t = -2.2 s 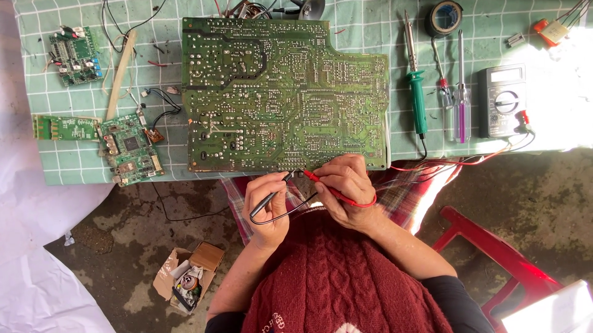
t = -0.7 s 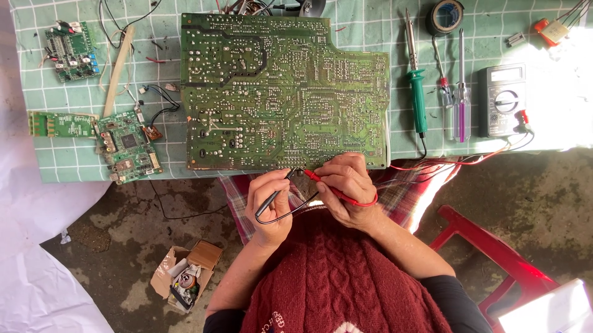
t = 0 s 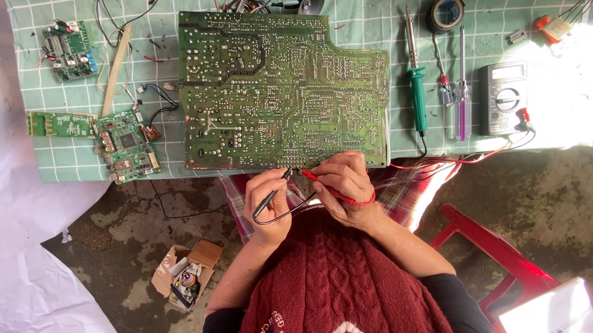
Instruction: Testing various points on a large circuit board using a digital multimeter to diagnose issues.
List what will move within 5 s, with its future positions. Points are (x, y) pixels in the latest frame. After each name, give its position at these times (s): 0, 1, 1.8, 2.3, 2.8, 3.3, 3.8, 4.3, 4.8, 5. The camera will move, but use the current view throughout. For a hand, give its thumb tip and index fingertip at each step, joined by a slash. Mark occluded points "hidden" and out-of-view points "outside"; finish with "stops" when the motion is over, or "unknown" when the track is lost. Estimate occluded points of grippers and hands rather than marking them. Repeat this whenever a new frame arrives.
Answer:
red multimeter probe: (327, 187) (329, 187) (363, 183) (341, 184) (341, 185) (341, 187) (343, 187) (344, 188) (361, 187) (361, 186)
black multimeter probe: (270, 195) (269, 195) (275, 196) (285, 191) (288, 193) (289, 195) (292, 197) (291, 196) (300, 196) (308, 194)
left hand: (280, 183)/(284, 182) (281, 183)/(284, 183) (292, 185)/(290, 183) (302, 179)/(302, 180) (304, 180)/(305, 182) (304, 182)/(306, 182) (305, 182)/(308, 183) (306, 182)/(307, 183) (316, 183)/(316, 185) (325, 182)/(326, 183)
right hand: (314, 184)/(316, 181) (318, 182)/(319, 181) (356, 179)/(357, 178) (334, 180)/(337, 178) (333, 183)/(335, 180) (332, 182)/(335, 181) (334, 182)/(337, 182) (336, 183)/(338, 183) (351, 181)/(354, 180) (353, 182)/(355, 181)

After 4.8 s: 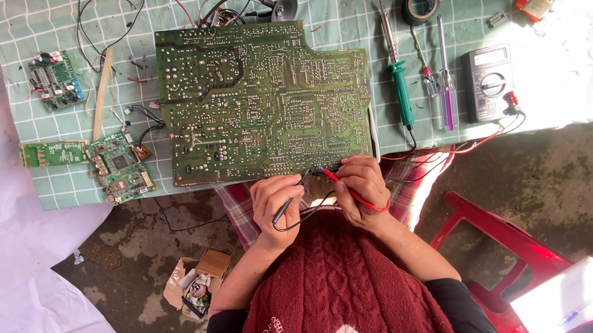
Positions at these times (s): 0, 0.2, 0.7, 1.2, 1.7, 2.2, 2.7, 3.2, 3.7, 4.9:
red multimeter probe: (347, 188) (347, 187) (346, 187) (349, 187) (349, 187) (350, 188) (357, 189) (359, 188) (360, 184) (364, 189)
black multimeter probe: (286, 203) (295, 199) (300, 197) stops
left hand: (301, 189)/(302, 191) (310, 186)/(311, 187) (313, 183)/(313, 184) (314, 184)/(316, 185) (314, 184)/(318, 184) (317, 184)/(319, 184) (315, 183)/(317, 185) (319, 186)/(319, 186) (318, 183)/(317, 183) (311, 193)/(314, 191)
right hand: (337, 183)/(340, 181) (338, 184)/(340, 182) (337, 182)/(339, 182) (341, 182)/(343, 182) (338, 181)/(340, 181) (339, 181)/(341, 181) (347, 184)/(349, 184) (350, 183)/(350, 183) (346, 180)/(350, 178) (353, 182)/(356, 183)

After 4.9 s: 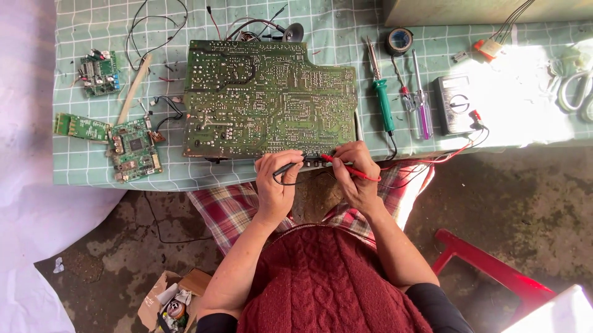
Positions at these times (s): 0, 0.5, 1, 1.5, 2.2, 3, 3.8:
black multimeter probe: (288, 166) (291, 165) (296, 162) (294, 161) (299, 157) stops
left hand: (299, 161)/(301, 161) (306, 156)/(307, 156) (311, 154)/(311, 155) (310, 153)/(310, 155) (313, 149)/(314, 151) stops

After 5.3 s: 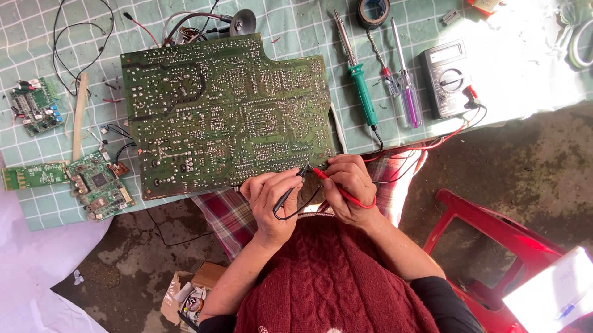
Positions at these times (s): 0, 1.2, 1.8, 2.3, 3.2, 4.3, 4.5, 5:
red multimeter probe: (335, 185) (334, 184) (333, 185) (335, 184) (356, 186) (359, 175) stops
black multimeter probe: (286, 194) (278, 197) (277, 194) (277, 193) (305, 194) (300, 192) stops
left hand: (299, 182)/(300, 180) (292, 184)/(293, 183) (291, 181)/(292, 179) (291, 181)/(291, 180) (318, 181)/(318, 179) stops
right hand: (325, 180)/(328, 180) (325, 179)/(328, 179) (322, 181)/(326, 179) (325, 178)/(328, 178) (349, 179)/(350, 180) (353, 168)/(353, 172) (354, 169)/(354, 172) (356, 170)/(356, 175)

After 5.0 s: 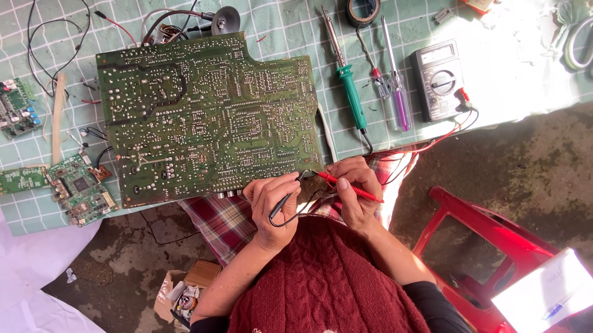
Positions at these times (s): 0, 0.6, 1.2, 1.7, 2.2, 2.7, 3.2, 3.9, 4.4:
red multimeter probe: (347, 185) (344, 188) (345, 189) (341, 184) (337, 191) (284, 208) (240, 207) (234, 205) (232, 205)
black multimeter probe: (284, 200) (284, 200) (281, 203) (282, 202) (273, 216) (210, 237) (194, 231) (188, 228) (187, 230)
left hand: (299, 187)/(299, 186) (299, 188)/(299, 187) (296, 190)/(296, 189) (297, 188)/(298, 187) (287, 204)/(289, 201) (220, 222)/(219, 218) (203, 216)/(201, 212) (195, 213)/(198, 210) (194, 215)/(196, 212)
right hand: (340, 179)/(341, 183) (336, 182)/(337, 184) (339, 184)/(339, 187) (335, 180)/(337, 182) (329, 185)/(334, 185) (270, 205)/(278, 201) (222, 205)/(227, 204) (218, 202)/(222, 201) (217, 204)/(222, 203)

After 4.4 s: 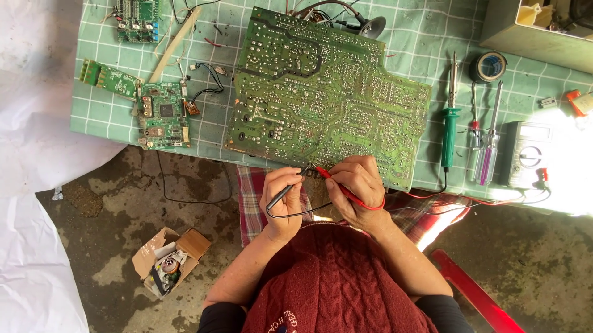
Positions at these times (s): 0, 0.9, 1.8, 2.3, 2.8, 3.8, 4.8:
red multimeter probe: (340, 186) (345, 189) (344, 190) (356, 192) (349, 192) (351, 192) (364, 188)
black multimeter probe: (283, 191) (288, 190) (291, 190) (293, 192) (298, 191) (298, 192) (301, 187)
left hand: (296, 181)/(297, 179) (305, 178)/(304, 177) (306, 178)/(307, 177) (308, 179)/(308, 179) (313, 179)/(314, 179) (314, 179)/(315, 177) (318, 181)/(316, 174)
right hand: (328, 179)/(330, 180) (332, 181)/(335, 184) (333, 182)/(335, 185) (345, 186)/(347, 188) (339, 185)/(342, 186) (340, 184)/(343, 187) (354, 178)/(356, 185)

